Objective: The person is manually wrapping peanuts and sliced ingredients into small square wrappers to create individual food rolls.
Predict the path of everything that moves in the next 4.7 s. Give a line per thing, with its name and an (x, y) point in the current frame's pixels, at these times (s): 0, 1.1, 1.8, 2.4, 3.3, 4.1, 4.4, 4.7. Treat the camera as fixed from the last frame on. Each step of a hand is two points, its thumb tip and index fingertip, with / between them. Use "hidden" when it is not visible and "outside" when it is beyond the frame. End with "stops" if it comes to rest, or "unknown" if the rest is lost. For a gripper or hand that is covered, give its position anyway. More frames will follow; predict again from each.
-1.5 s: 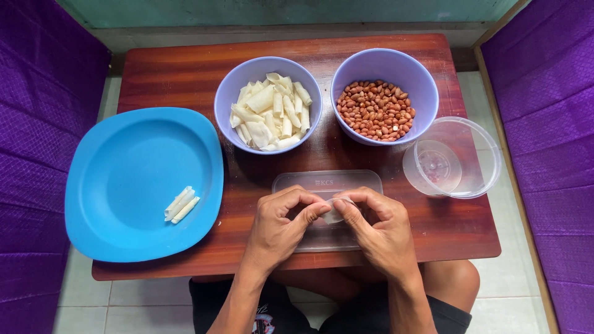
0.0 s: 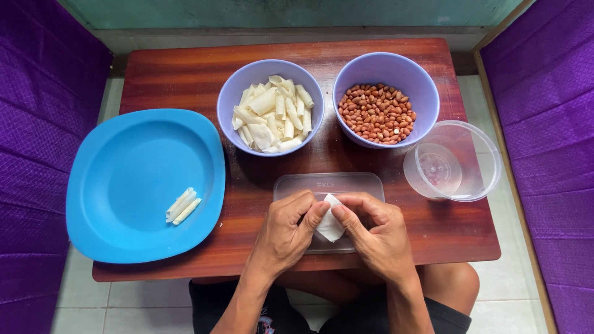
small white square wrapper: (330, 219) (324, 200) (327, 195) (326, 190) (328, 193) (329, 185) (330, 185) (326, 176)
left hand: (327, 205)/(311, 225) (320, 183)/(325, 185) (327, 187)/(329, 202) (323, 187)/(323, 203) (324, 183)/(327, 192) (323, 186)/(324, 192) (326, 192)/(324, 192) (320, 182)/(318, 186)
right hand: (335, 213)/(330, 202) (334, 190)/(332, 189) (338, 184)/(333, 185) (335, 182)/(331, 184) (332, 182)/(332, 181) (338, 182)/(336, 186) (339, 186)/(336, 190) (350, 183)/(350, 159)

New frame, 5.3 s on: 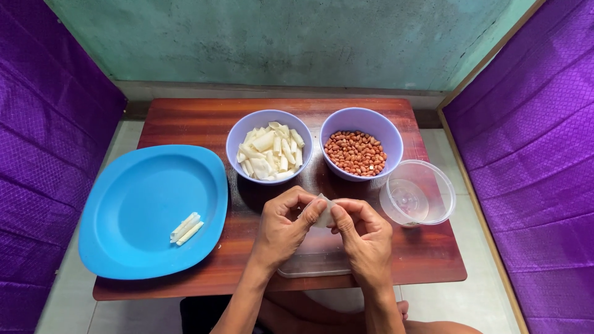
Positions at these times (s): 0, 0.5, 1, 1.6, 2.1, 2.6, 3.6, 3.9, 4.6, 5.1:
small white square wrapper: (324, 212) (323, 221) (322, 223) (318, 221) (320, 221) (319, 223) (319, 227) (322, 230) (322, 224) (319, 218)
left hand: (323, 208)/(324, 211) (321, 202)/(320, 215) (321, 207)/(321, 216) (311, 203)/(313, 215) (311, 214)/(315, 218) (316, 217)/(318, 224) (307, 217)/(307, 207) (315, 231)/(314, 217) (315, 227)/(314, 217) (320, 231)/(315, 208)
right hand: (333, 213)/(330, 207) (331, 215)/(328, 210) (329, 218)/(329, 208) (327, 220)/(332, 200) (328, 225)/(335, 202) (330, 227)/(335, 201) (340, 234)/(340, 222) (331, 236)/(333, 231) (337, 214)/(333, 209) (334, 211)/(326, 205)

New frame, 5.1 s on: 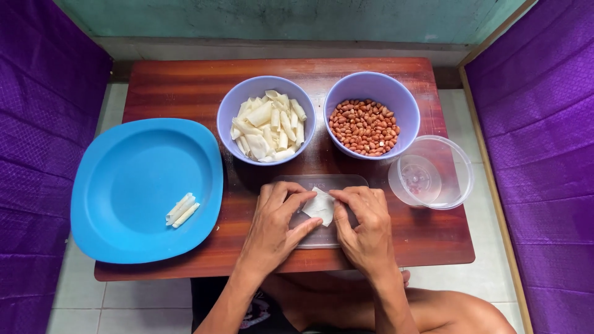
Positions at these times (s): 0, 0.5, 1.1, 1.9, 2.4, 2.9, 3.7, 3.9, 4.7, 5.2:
left hand: (321, 221)/(316, 197) (331, 232)/(323, 199) (319, 221)/(313, 192) (317, 215)/(310, 212) (316, 213)/(311, 210) (319, 213)/(310, 213) (329, 126)/(341, 122) (328, 126)/(341, 122) (333, 126)/(344, 113) (319, 227)/(321, 220)
right hand: (337, 201)/(328, 194) (349, 202)/(341, 194) (330, 195)/(327, 190) (334, 207)/(328, 204) (329, 208)/(326, 204) (334, 205)/(330, 201) (355, 128)/(349, 126) (355, 125)/(352, 126) (362, 133)/(348, 125) (337, 224)/(328, 216)

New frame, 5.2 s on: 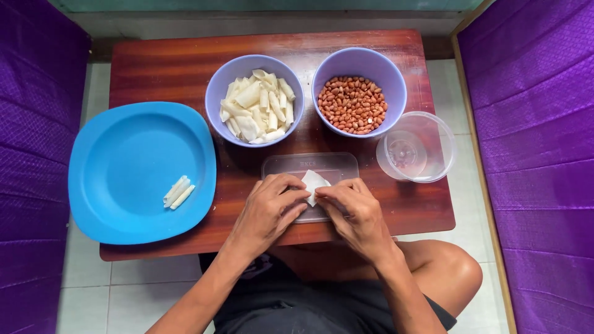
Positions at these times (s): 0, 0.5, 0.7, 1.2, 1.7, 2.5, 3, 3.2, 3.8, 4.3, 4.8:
small white square wrapper: (315, 185) (312, 184) (313, 184) (312, 184) (312, 184) (308, 185) (304, 183) (303, 182) (304, 182) (305, 181) (308, 179)
left hand: (307, 204)/(309, 198) (307, 204)/(306, 200) (307, 202)/(306, 200) (305, 203)/(306, 199) (305, 202)/(303, 200) (304, 200)/(305, 199) (299, 199)/(300, 196) (298, 199)/(298, 196) (299, 198)/(300, 196) (304, 194)/(303, 192) (305, 190)/(304, 189)
right hand: (324, 200)/(316, 193) (316, 201)/(311, 191) (313, 206)/(309, 192) (316, 201)/(310, 193) (316, 199)/(308, 199) (313, 199)/(308, 201) (308, 195)/(306, 195) (306, 195)/(306, 193) (305, 191)/(305, 193) (308, 190)/(308, 192) (309, 188)/(310, 190)

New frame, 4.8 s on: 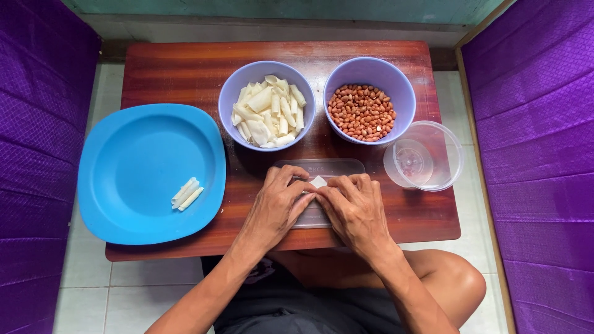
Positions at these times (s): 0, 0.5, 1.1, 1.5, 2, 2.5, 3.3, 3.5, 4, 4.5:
small white square wrapper: (317, 183) (317, 181) (319, 181) (319, 180) (333, 195) (325, 188) (320, 187) (324, 188) (356, 177) (368, 177)
left hand: (314, 194)/(314, 193) (316, 193)/(314, 190) (316, 189)/(314, 189) (315, 188)/(315, 186) (325, 199)/(335, 185) (326, 192)/(325, 188) (327, 196)/(321, 196) (328, 199)/(323, 198) (363, 180)/(352, 176) (365, 181)/(357, 162)
right hand: (319, 192)/(319, 194) (319, 188)/(321, 190) (321, 190)/(319, 189) (320, 186)/(320, 186) (332, 193)/(324, 207) (338, 188)/(323, 186) (329, 200)/(323, 192) (334, 199)/(329, 190) (386, 169)/(410, 154) (381, 191)/(389, 168)

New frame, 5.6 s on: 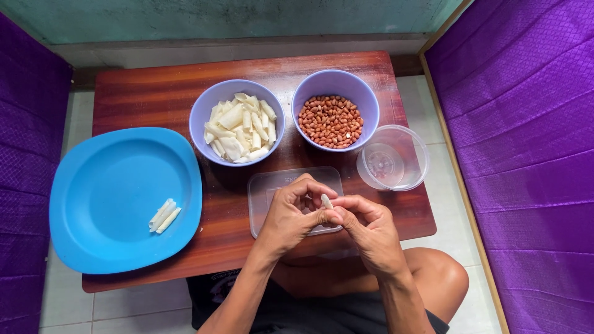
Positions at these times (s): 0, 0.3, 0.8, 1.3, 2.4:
small white square wrapper: (327, 203) (318, 206) (310, 208) (308, 207) (310, 217)
left hand: (341, 217)/(334, 201) (325, 218)/(327, 202) (313, 215)/(312, 210) (314, 215)/(312, 213) (313, 220)/(314, 216)
right hand: (337, 213)/(329, 206) (330, 214)/(324, 210) (328, 219)/(325, 210) (320, 221)/(319, 211) (318, 225)/(310, 227)

